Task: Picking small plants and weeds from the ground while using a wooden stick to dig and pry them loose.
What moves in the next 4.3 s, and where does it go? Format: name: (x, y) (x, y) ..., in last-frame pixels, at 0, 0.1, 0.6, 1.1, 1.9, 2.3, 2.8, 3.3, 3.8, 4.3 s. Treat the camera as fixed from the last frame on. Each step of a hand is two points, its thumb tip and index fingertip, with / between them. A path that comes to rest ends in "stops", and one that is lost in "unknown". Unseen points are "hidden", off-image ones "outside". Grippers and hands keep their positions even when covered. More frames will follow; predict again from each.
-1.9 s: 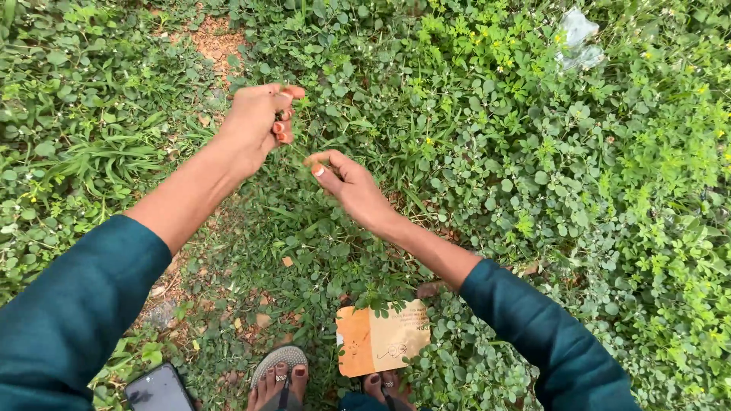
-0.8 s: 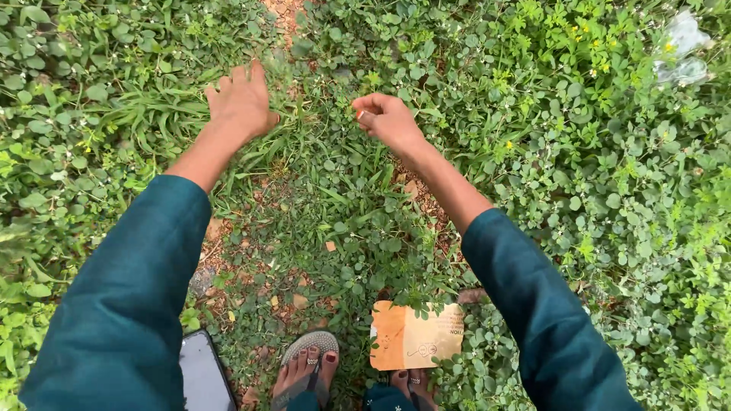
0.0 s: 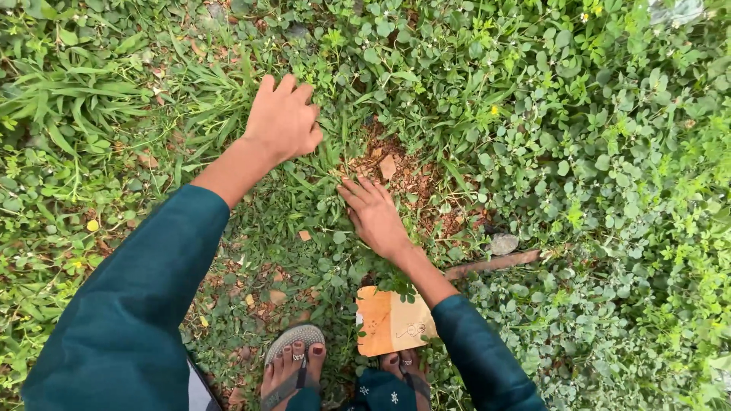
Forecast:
green grass blade: hidden hidden hidden hidden hidden (381, 134) (419, 146) hidden hidden hidden
left hand: (309, 130)/(302, 121) (332, 139)/(331, 127) (327, 153)/(329, 153) (350, 139)/(355, 137) (351, 138)/(356, 122) (349, 141)/(356, 124) (347, 141)/(354, 127) (325, 135)/(335, 122) (337, 135)/(341, 127) (325, 113)/(327, 104)
right hand: (350, 211)/(339, 187) (352, 209)/(342, 190) (380, 152)/(376, 125) (378, 144)/(374, 133) (376, 138)/(379, 127) (392, 147)/(385, 131) (423, 140)/(421, 134) (382, 140)/(380, 128) (373, 140)/(355, 120) (364, 142)/(350, 131)

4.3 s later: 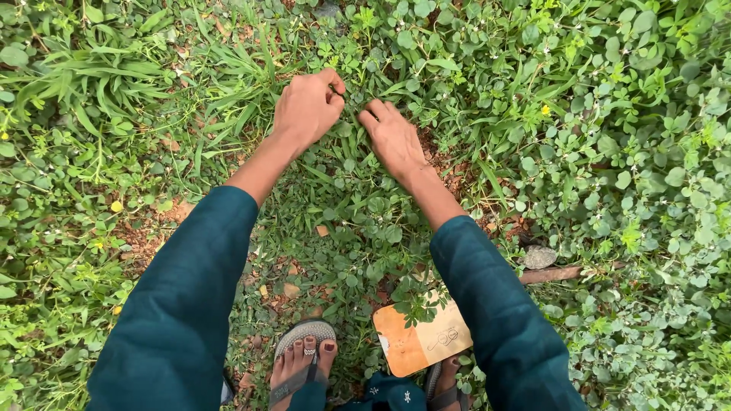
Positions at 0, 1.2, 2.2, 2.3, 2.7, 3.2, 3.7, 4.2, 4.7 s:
small grass tuft: hidden (374, 103) (397, 103) (432, 94) hidden hidden hidden hidden hidden
bunch of leafy weed sprigs: hidden hidden hidden hidden hidden hidden hidden (391, 114) (444, 151)
left hand: (335, 99)/(338, 89) (324, 133)/(324, 124) (338, 133)/(331, 122) (339, 133)/(332, 121) (364, 136)/(367, 122) (359, 130)/(353, 128) (356, 130)/(354, 128) (350, 132)/(347, 128) (371, 128)/(373, 115)
right hand: (377, 134)/(362, 120) (378, 115)/(377, 101) (399, 110)/(399, 97) (416, 99)/(420, 89) (399, 129)/(401, 96) (398, 124)/(385, 87) (399, 127)/(379, 98) (396, 128)/(390, 99) (430, 147)/(432, 138)

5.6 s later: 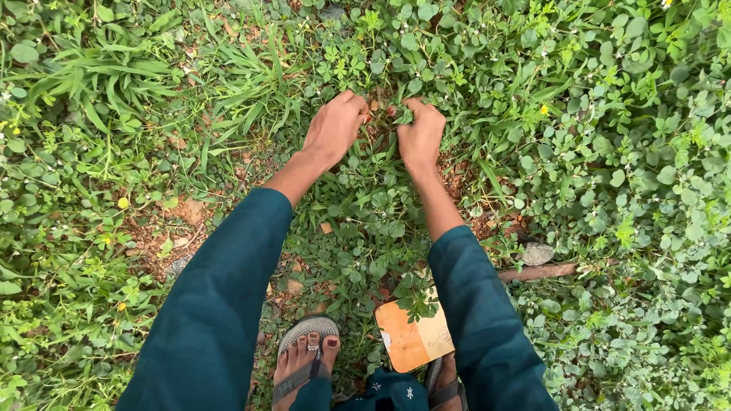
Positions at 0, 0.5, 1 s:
bunch of leafy weed sprigs: (403, 114) (432, 115) (447, 126)
left hand: (363, 116)/(360, 114) (370, 120)/(378, 112) (369, 89)/(365, 85)
right hand: (402, 117)/(400, 99) (413, 108)/(421, 105) (427, 116)/(428, 113)

